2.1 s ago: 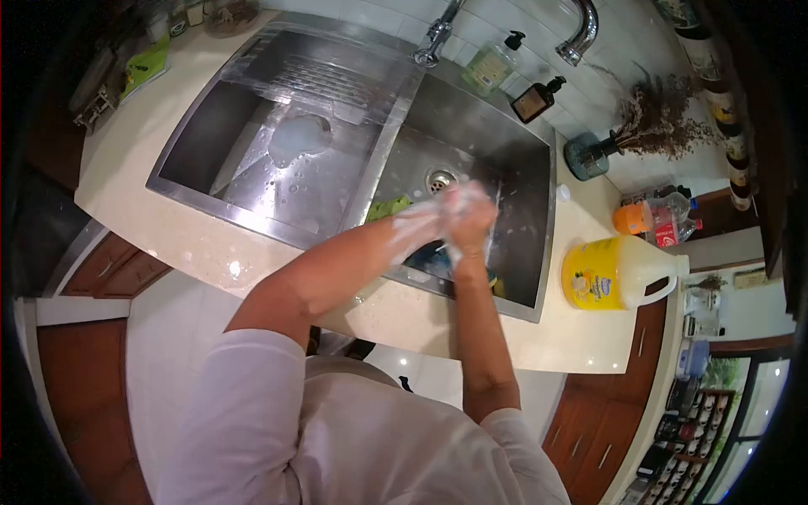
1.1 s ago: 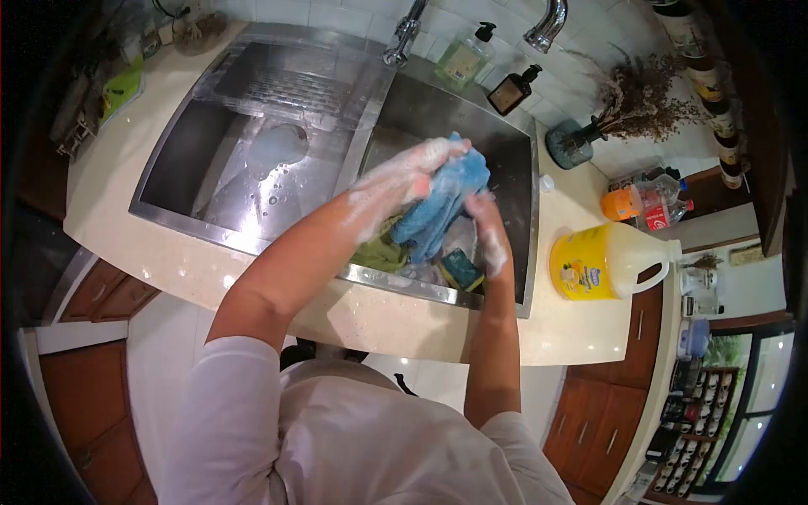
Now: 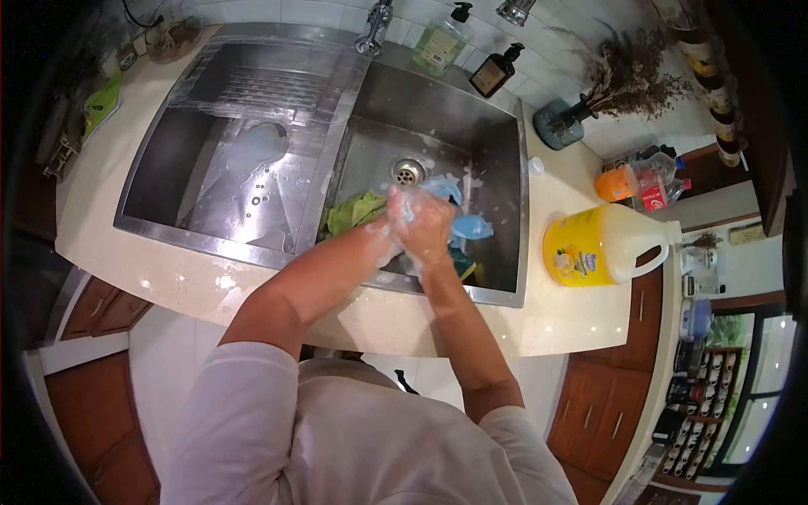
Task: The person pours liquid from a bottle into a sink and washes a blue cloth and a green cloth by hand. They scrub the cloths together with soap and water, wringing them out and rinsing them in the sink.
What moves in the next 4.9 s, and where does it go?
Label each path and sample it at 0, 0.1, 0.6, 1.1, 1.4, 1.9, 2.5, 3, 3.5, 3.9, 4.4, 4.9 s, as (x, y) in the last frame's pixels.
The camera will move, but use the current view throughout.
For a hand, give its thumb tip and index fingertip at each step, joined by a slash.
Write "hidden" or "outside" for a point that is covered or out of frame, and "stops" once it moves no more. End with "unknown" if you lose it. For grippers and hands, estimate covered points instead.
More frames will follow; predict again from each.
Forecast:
blue cloth: (454, 211) (440, 210) (421, 204) (432, 257) (447, 248) (455, 194) (478, 208) (446, 210) (415, 200) (461, 218) (434, 192) (428, 217)
left hand: (454, 175)/(463, 185) (455, 173)/(464, 185) (410, 152)/(420, 160) (469, 183)/(475, 189) (470, 189)/(475, 196) (435, 145)/(448, 150) (456, 171)/(467, 179) (437, 205)/(434, 203) (415, 161)/(420, 172) (456, 172)/(455, 185) (398, 172)/(386, 154) (438, 169)/(447, 170)
right hand: (423, 174)/(430, 186) (452, 171)/(454, 183) (448, 212)/(447, 207) (450, 174)/(446, 189) (462, 175)/(460, 191) (506, 168)/(491, 183) (436, 169)/(443, 180) (509, 171)/(513, 189) (370, 196)/(380, 192) (397, 190)/(404, 189) (486, 204)/(494, 207) (396, 174)/(404, 181)

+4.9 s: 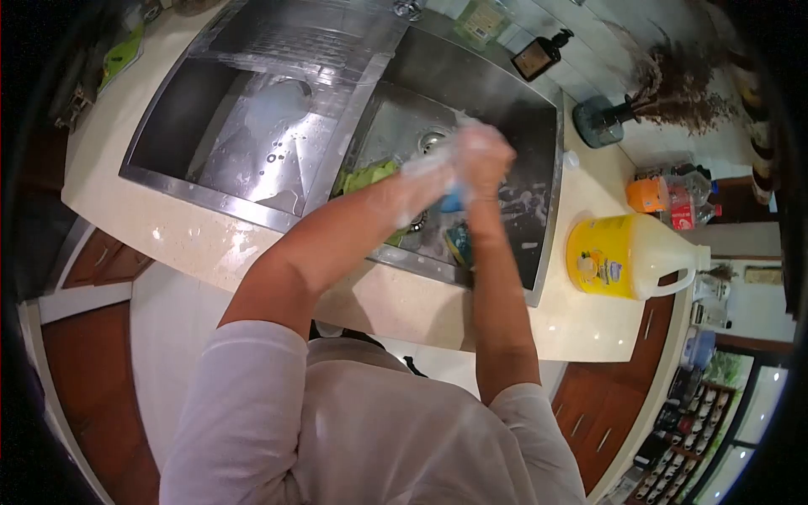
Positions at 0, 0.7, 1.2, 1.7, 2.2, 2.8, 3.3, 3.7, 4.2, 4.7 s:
blue cloth: (452, 196) (471, 168) (466, 171) (482, 163) (488, 164) (451, 155) (480, 178) (497, 182) (502, 158) (433, 159)
left hand: (470, 145)/(479, 148) (494, 112)/(502, 129) (445, 91)/(458, 114) (483, 129)/(495, 137) (502, 146)/(505, 160) (458, 97)/(468, 122) (497, 148)/(496, 154) (507, 160)/(512, 169) (447, 156)/(446, 146) (448, 123)/(455, 131)
right hand: (423, 144)/(431, 152) (513, 145)/(508, 160) (508, 194)/(496, 177) (497, 123)/(499, 139) (462, 135)/(466, 147) (489, 174)/(485, 158) (478, 130)/(483, 140) (455, 148)/(457, 159) (568, 140)/(550, 140) (410, 143)/(420, 141)

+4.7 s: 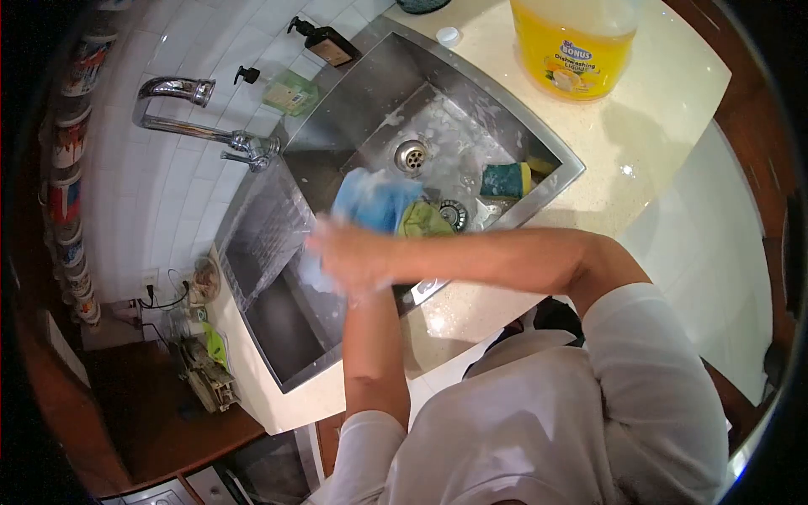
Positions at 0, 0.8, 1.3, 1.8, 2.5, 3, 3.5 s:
blue cloth: (369, 208) (428, 200) (388, 201) (420, 203) (421, 195) (359, 203) (433, 228)
left hand: (351, 175)/(363, 168) (374, 189)/(392, 184) (347, 177)/(353, 191) (372, 161)/(378, 160) (384, 198)/(409, 188) (268, 179)/(292, 171) (382, 158)/(390, 152)
right hand: (331, 240)/(338, 225) (384, 182)/(392, 173) (410, 171)/(409, 175) (354, 196)/(363, 185) (393, 130)/(403, 127) (390, 158)/(394, 164) (350, 198)/(361, 193)

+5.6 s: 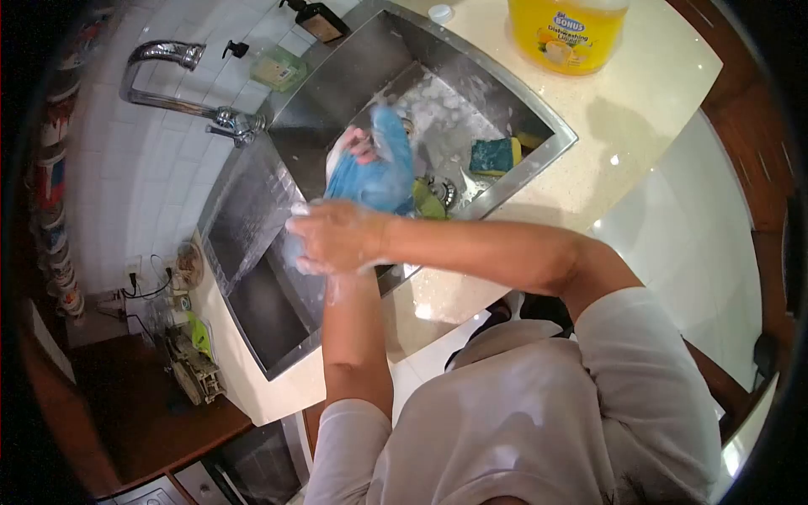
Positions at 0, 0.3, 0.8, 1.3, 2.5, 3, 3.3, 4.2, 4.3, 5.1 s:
blue cloth: (376, 174) (442, 160) (389, 181) (382, 189) (415, 214) (383, 177) (359, 164) (403, 194) (389, 195) (394, 189)
left hand: (341, 129)/(353, 134) (355, 118)/(375, 116) (346, 120)/(350, 131) (355, 137)/(362, 140) (356, 130)/(381, 132) (344, 136)/(347, 139) (280, 148)/(286, 145) (390, 181)/(382, 175) (382, 170)/(369, 152) (371, 133)/(380, 144)
right hand: (320, 186)/(320, 180) (325, 186)/(341, 183) (289, 92)/(302, 107) (330, 188)/(344, 172) (336, 171)/(354, 168) (294, 126)/(330, 143) (381, 125)/(391, 125) (359, 146)/(386, 149) (305, 158)/(331, 148) (328, 156)/(341, 148)

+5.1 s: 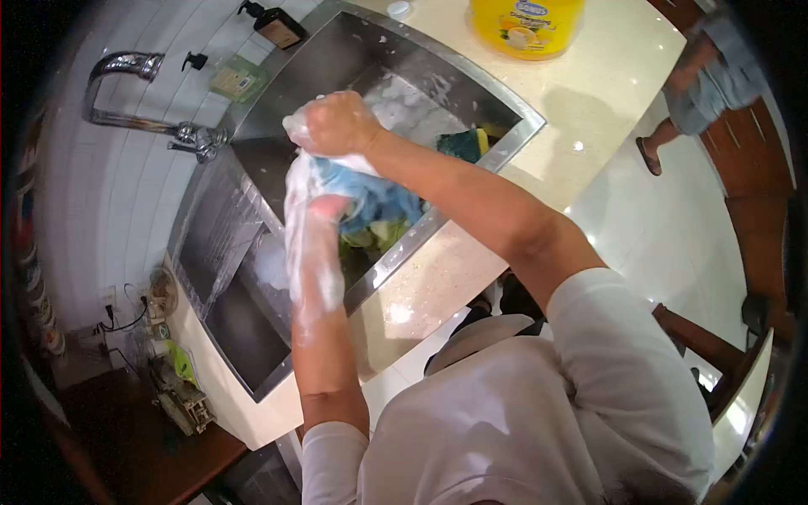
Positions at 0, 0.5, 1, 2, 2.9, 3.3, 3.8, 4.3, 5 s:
blue cloth: (362, 189) (333, 184) (361, 188) (324, 196) (335, 165) (355, 141) (388, 166) (332, 152) (383, 173)
left hand: (335, 135)/(345, 145) (248, 141)/(272, 136) (290, 153)/(293, 164) (232, 183)/(263, 177) (239, 176)/(265, 160) (314, 110)/(335, 110) (375, 156)/(360, 147) (251, 146)/(275, 137) (313, 146)/(350, 146)
right hand: (293, 161)/(305, 152) (319, 123)/(313, 133) (291, 146)/(308, 144) (334, 156)/(346, 148) (367, 138)/(382, 132) (291, 137)/(297, 130) (308, 117)/(355, 127) (346, 99)/(346, 109) (340, 84)/(352, 80)

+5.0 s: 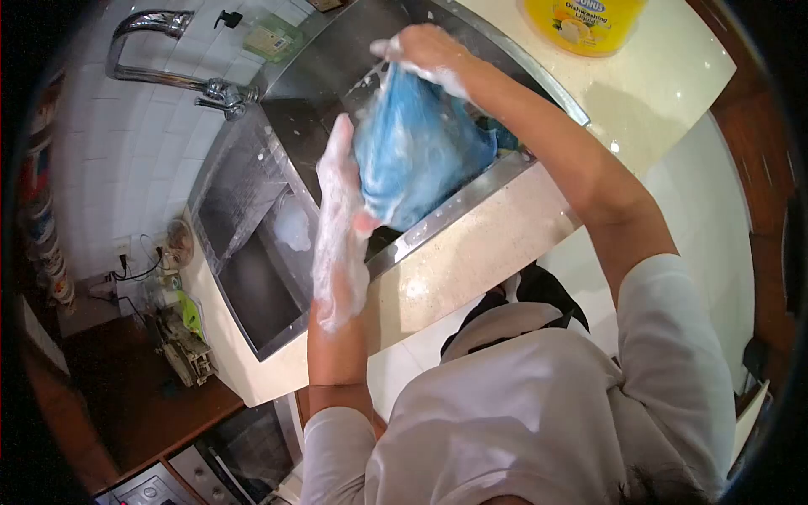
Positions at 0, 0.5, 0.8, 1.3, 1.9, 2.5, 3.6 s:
blue cloth: (417, 149) (335, 129) (391, 140) (441, 134) (390, 153) (425, 119) (354, 160)
left hand: (346, 113)/(385, 117) (248, 88)/(274, 95) (338, 122)/(347, 117) (383, 103)/(403, 104) (329, 144)/(340, 133) (401, 82)/(418, 86) (385, 95)/(398, 92)
right hand: (380, 53)/(393, 50) (372, 135)/(376, 119) (343, 146)/(349, 133) (360, 143)/(362, 137) (401, 133)/(387, 108) (373, 79)/(395, 64) (314, 193)/(324, 175)

